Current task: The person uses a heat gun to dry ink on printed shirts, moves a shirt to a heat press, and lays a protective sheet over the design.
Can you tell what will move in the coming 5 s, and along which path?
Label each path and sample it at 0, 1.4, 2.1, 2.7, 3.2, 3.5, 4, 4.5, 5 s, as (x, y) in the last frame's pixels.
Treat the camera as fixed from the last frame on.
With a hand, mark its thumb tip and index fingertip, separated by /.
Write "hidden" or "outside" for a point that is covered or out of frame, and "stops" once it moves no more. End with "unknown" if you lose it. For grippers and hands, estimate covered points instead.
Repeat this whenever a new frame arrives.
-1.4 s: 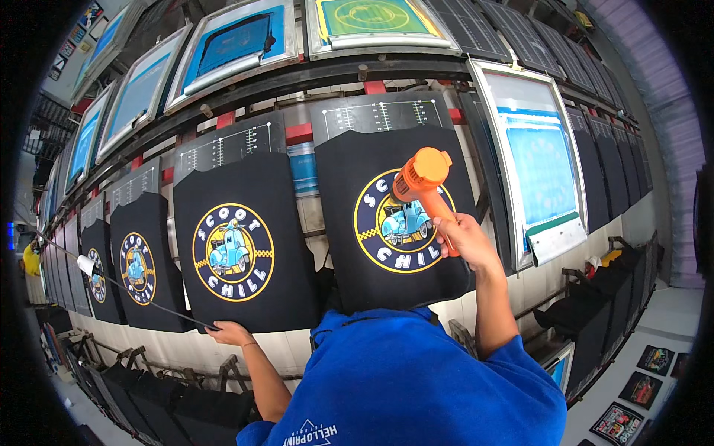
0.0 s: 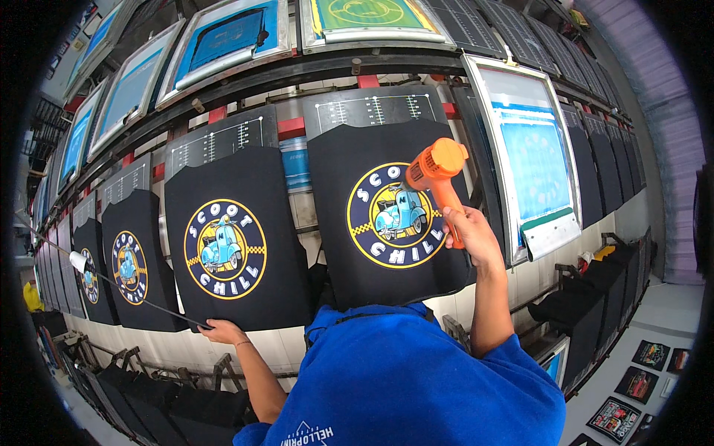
orange heat gun: (440, 178) (408, 195) (438, 188) (439, 197) (447, 203) (411, 205) (400, 219) (409, 226) (425, 235)
right hand: (445, 209)/(442, 217) (420, 231)/(421, 242) (445, 220)/(440, 228) (443, 231)/(438, 238) (446, 237)/(442, 245) (418, 243)/(417, 250) (415, 254)/(415, 260) (422, 264)/(420, 269) (437, 273)/(435, 276)

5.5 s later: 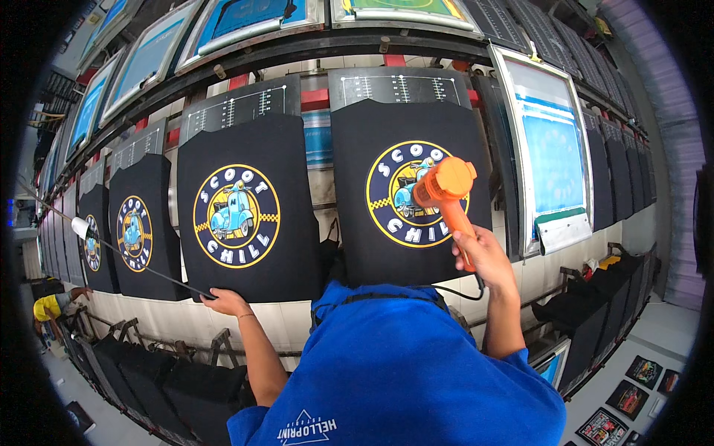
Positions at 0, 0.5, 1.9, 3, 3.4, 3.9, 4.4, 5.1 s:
orange heat gun: (447, 196) (440, 177) (476, 209) (475, 198) (483, 210) (470, 194) (469, 190) (467, 176)
right hand: (455, 234)/(451, 238) (449, 210)/(446, 220) (477, 245)/(471, 247) (476, 232)/(470, 236) (484, 243)/(475, 247) (471, 229)/(466, 235) (472, 223)/(467, 228) (470, 210)/(465, 216)

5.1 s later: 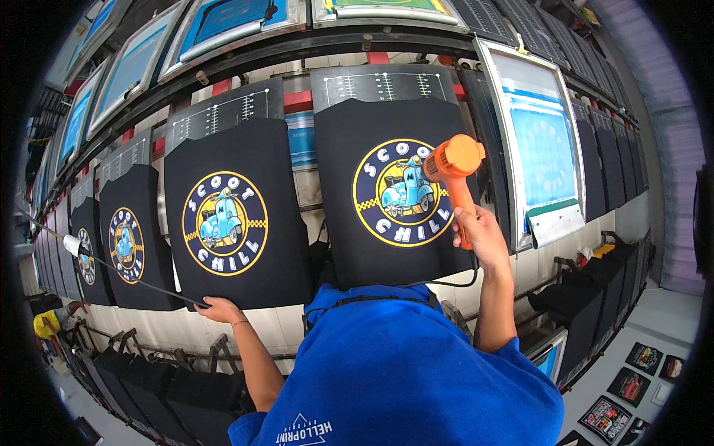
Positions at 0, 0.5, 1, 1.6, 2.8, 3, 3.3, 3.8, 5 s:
orange heat gun: (454, 174) (448, 157) (455, 155) (432, 153) (437, 213) (433, 217) (424, 216) (415, 211) (427, 203)
black power cord with white plug: (132, 279) (132, 279) (132, 279) (130, 279) (120, 279) stops
right hand: (458, 208)/(453, 214) (453, 189)/(448, 197) (459, 186)/(452, 195) (441, 186)/(435, 195) (439, 249)/(433, 252) (435, 254)/(430, 259) (426, 255)/(423, 258) (419, 250)/(416, 255) (429, 239)/(425, 243)

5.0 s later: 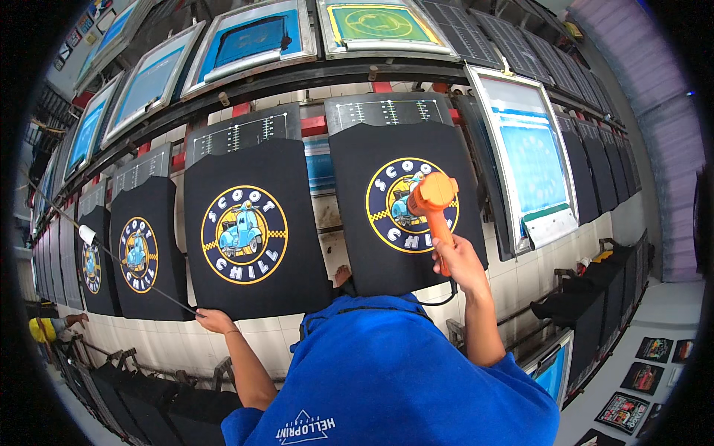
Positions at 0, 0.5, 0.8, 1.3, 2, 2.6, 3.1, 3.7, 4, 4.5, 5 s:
orange heat gun: (433, 207) (469, 215) (453, 181) (376, 208) (212, 202) (216, 202) (234, 197) (233, 200) (239, 205) (219, 210) (236, 213)
black power cord with white plug: (137, 279) (139, 276) (142, 293) (123, 315) (93, 277) stops
left hand: (196, 311)/(199, 312) (197, 307)/(198, 308) (200, 324)/(205, 327) (184, 344)/(193, 346) (176, 336)/(178, 344) (121, 353)/(118, 335) (104, 279)/(97, 255) (133, 316)/(131, 316) (137, 311)/(139, 312) (138, 309)/(143, 311) (133, 305)/(138, 305)
right hand: (436, 238)/(433, 243) (466, 242)/(460, 249) (451, 210)/(444, 217) (378, 243)/(375, 248) (214, 231)/(225, 239) (220, 231)/(230, 238) (233, 230)/(239, 237) (234, 232)/(240, 237) (239, 236)/(245, 245) (221, 241)/(229, 248) (237, 244)/(242, 251)

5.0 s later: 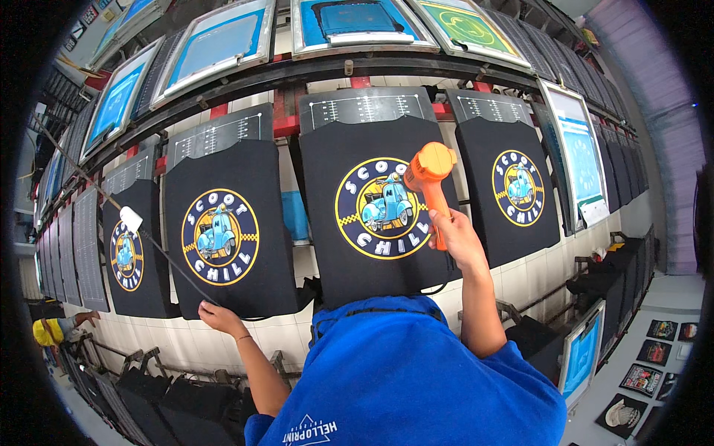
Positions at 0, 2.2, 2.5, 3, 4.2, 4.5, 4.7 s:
orange heat gun: (431, 180) (428, 197) (396, 202) (446, 203) (394, 217) (394, 221) (395, 223)
left hand: (203, 300)/(205, 300) (221, 291)/(225, 298) stops
right hand: (435, 210)/(430, 219) (429, 228)/(423, 235) (403, 235)/(399, 243) (440, 232)/(433, 239) (402, 251)/(398, 256) (400, 257)/(397, 261) (401, 259)/(399, 264)

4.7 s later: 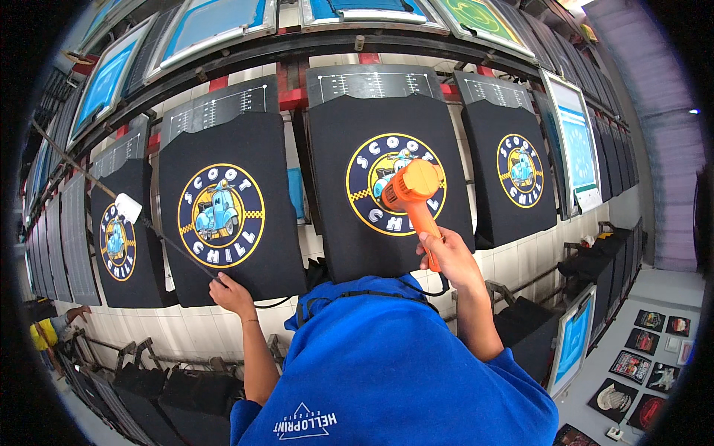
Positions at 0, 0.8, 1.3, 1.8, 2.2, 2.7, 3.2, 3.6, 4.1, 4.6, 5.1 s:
orange heat gun: (414, 197) (414, 198) (411, 159) (427, 186) (433, 190) (440, 190) (452, 192) (458, 192) (459, 182) (452, 172) (440, 162)
right hand: (422, 234)/(416, 239) (422, 233)/(418, 240) (414, 193)/(410, 199) (434, 223)/(430, 229) (440, 225)/(435, 230) (450, 223)/(445, 230) (464, 223)/(459, 230) (469, 224)/(464, 231) (469, 213)/(460, 219) (459, 203)/(452, 210) (449, 193)/(443, 201)

